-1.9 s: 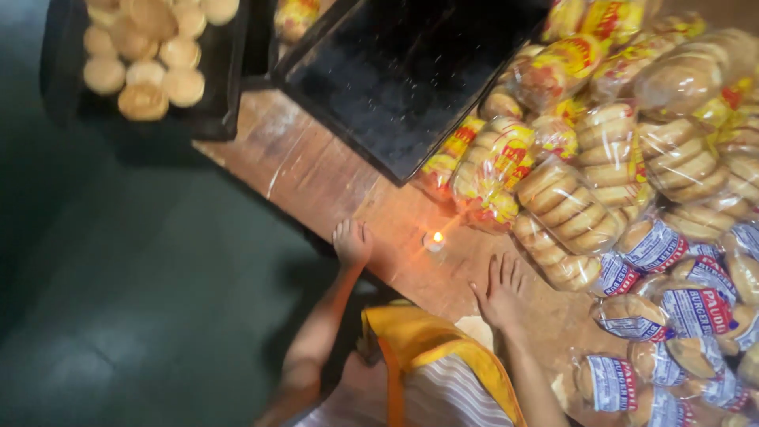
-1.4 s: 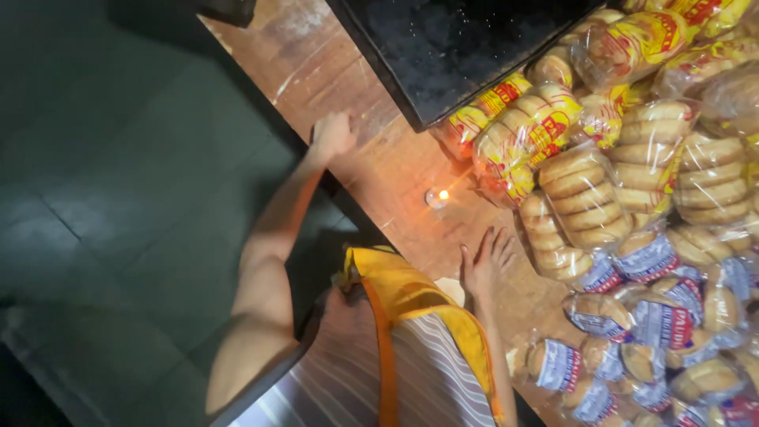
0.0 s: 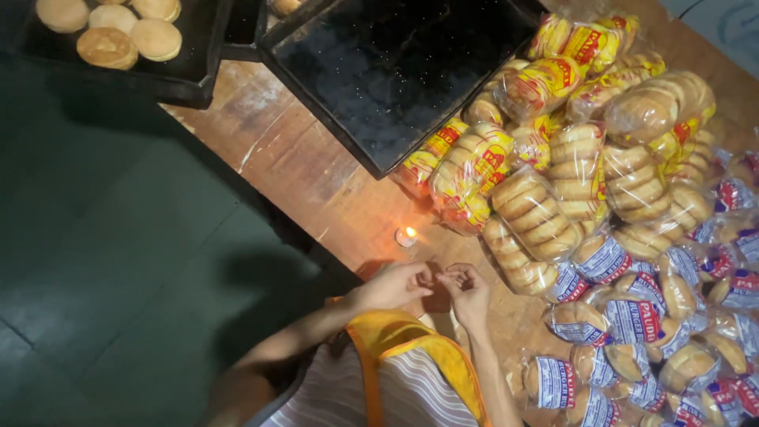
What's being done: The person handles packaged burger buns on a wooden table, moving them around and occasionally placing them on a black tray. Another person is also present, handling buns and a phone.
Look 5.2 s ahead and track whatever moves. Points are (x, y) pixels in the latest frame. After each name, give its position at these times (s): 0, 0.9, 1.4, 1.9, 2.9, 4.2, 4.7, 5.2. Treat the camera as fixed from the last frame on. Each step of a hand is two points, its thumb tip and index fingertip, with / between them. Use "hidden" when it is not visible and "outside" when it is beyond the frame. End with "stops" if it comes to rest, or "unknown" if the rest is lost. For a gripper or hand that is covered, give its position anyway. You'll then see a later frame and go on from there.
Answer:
left hand: (428, 294)/(425, 282) (431, 277)/(432, 281) (433, 291)/(425, 290) (434, 293)/(431, 295) (441, 287)/(454, 295) (445, 282)/(446, 293) (449, 290)/(450, 296) (449, 283)/(447, 284)
right hand: (441, 278)/(446, 270) (444, 278)/(440, 272) (436, 289)/(439, 277) (437, 291)/(443, 276) (444, 294)/(453, 275) (444, 290)/(436, 290) (446, 290)/(436, 282) (451, 282)/(434, 290)

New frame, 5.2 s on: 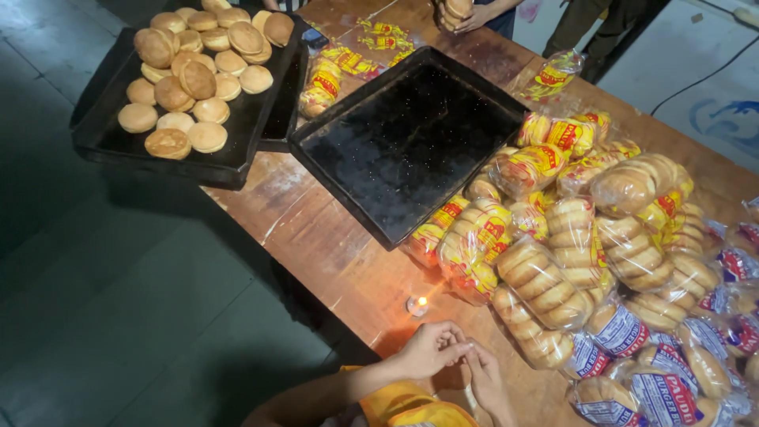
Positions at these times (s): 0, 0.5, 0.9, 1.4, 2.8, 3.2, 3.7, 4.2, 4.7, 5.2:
left hand: (465, 344)/(463, 346) (465, 355)/(465, 360) (460, 348)/(459, 354) (459, 348)/(464, 362) (459, 344)/(451, 358) (460, 347)/(445, 353) (459, 354)/(440, 354) (452, 343)/(461, 338) (445, 344)/(454, 339) (440, 341)/(453, 331)
right hand: (467, 345)/(451, 355) (463, 351)/(455, 344) (462, 353)/(458, 342) (462, 359)/(464, 339) (517, 342)/(483, 334) (515, 345)/(481, 329) (508, 340)/(475, 327) (487, 336)/(463, 325) (476, 330)/(457, 320) (474, 330)/(458, 320)

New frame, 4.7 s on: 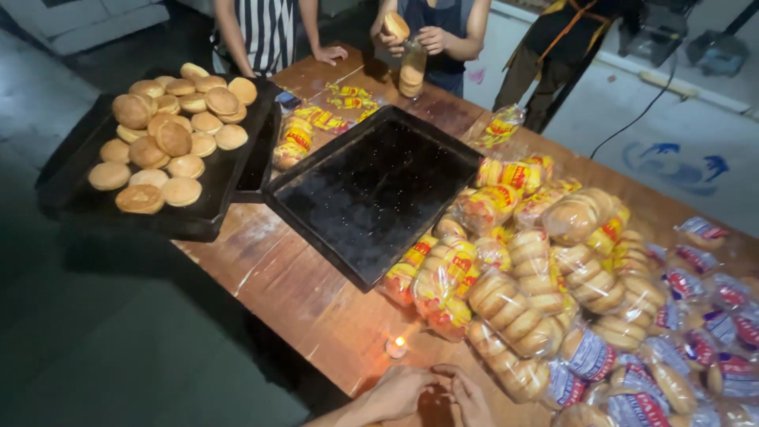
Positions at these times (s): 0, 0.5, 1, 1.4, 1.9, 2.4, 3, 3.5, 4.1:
left hand: (425, 393)/(435, 387) (420, 389)/(432, 378) (419, 382)/(427, 370) (427, 387)/(427, 376) (428, 397)/(430, 388) (431, 397)/(432, 395) (431, 402)/(431, 401) stops
right hand: (456, 377)/(437, 369) (454, 377)/(438, 369) (446, 391)/(433, 368) (446, 399)/(437, 373) stops

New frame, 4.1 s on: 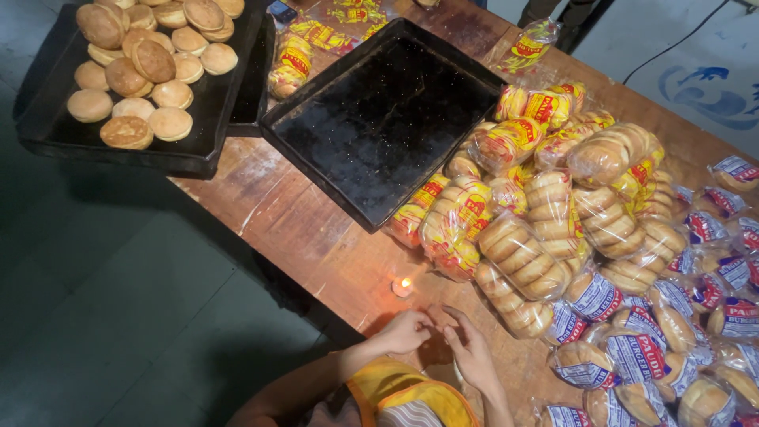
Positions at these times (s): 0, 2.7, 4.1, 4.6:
left hand: (430, 333)/(432, 328) (345, 268)/(333, 246) stops
right hand: (444, 329)/(444, 308) (474, 156)/(444, 122) (507, 205)/(539, 200) (465, 296)/(476, 289)

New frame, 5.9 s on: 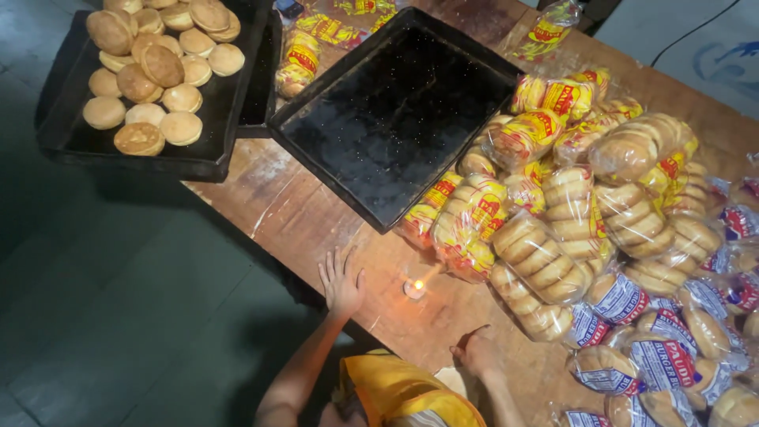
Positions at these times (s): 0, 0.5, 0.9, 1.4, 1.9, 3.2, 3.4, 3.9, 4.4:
right hand: (451, 346)/(489, 326) (447, 344)/(468, 339) (446, 343)/(462, 345) (458, 350)/(490, 335) (451, 346)/(462, 352) (451, 345)/(468, 347) (451, 345)/(465, 351) (450, 341)/(463, 348) (454, 342)/(482, 331)

